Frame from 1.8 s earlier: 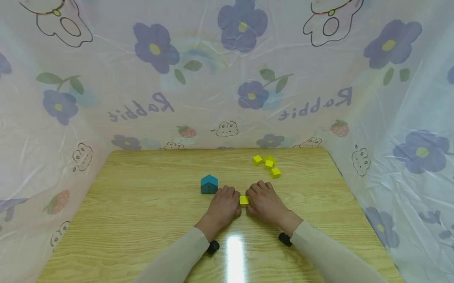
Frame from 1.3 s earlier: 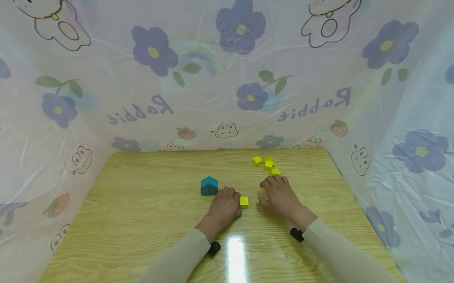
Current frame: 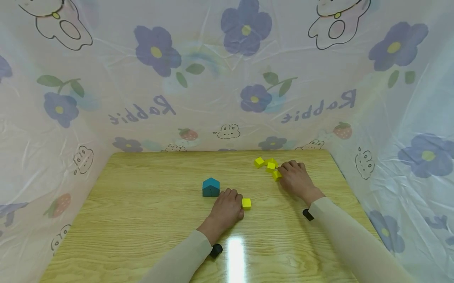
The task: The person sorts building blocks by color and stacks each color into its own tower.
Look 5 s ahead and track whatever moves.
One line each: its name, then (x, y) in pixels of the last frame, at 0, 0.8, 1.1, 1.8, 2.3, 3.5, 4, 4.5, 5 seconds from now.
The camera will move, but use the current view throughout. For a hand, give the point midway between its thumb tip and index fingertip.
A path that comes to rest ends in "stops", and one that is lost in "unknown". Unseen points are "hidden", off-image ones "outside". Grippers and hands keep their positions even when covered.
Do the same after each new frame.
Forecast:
yellow cube block: (277, 175) (276, 182) (272, 185) (261, 200) (255, 203) stops
right hand: (282, 176) (282, 182) (277, 187) (266, 201) (260, 204) (260, 203) (259, 200) (270, 173) (264, 165)

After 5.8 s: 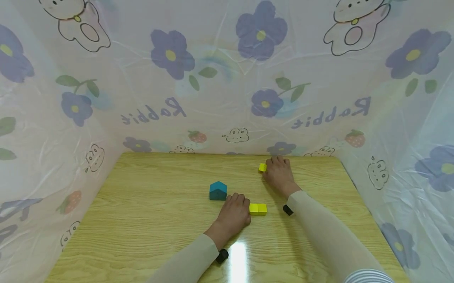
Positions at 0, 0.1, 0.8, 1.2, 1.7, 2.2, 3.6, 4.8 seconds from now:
yellow cube block: (262, 167) (262, 169) (260, 177) (260, 185) (258, 198) (256, 204) stops
right hand: (270, 171) (269, 171) (267, 178) (268, 186) (264, 198) (261, 204) (260, 205) (285, 172)

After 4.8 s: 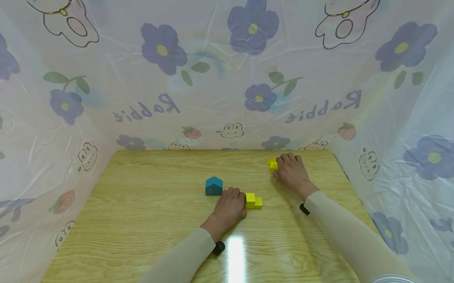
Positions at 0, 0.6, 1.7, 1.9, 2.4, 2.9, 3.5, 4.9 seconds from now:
yellow cube block: (274, 166) (273, 166) (271, 170) (270, 172) (269, 175) (267, 185) (262, 196) (259, 199)
right hand: (280, 167) (279, 169) (278, 172) (277, 173) (276, 177) (273, 185) (267, 196) (265, 199)

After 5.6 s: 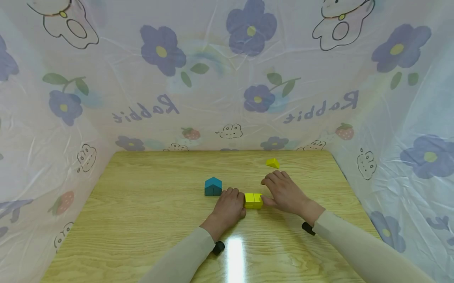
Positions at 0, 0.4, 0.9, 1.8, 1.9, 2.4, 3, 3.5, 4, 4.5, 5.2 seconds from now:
yellow triangular block: (273, 163) (273, 163) (273, 163) (271, 162) (271, 162) (269, 162) (269, 164) (266, 168) (261, 173) (258, 185) (253, 194)
right hand: (265, 191) (275, 175) (280, 164) (280, 163) (279, 163) (278, 163) (277, 165) (274, 169) (270, 174) (265, 186) (260, 194)

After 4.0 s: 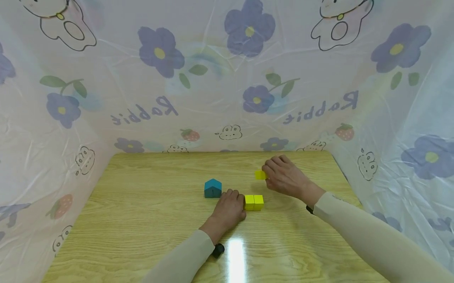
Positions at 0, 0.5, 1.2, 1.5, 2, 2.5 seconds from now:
yellow triangular block: (261, 175) (258, 187) (252, 196) stops
right hand: (270, 175) (265, 187) (260, 195) stops

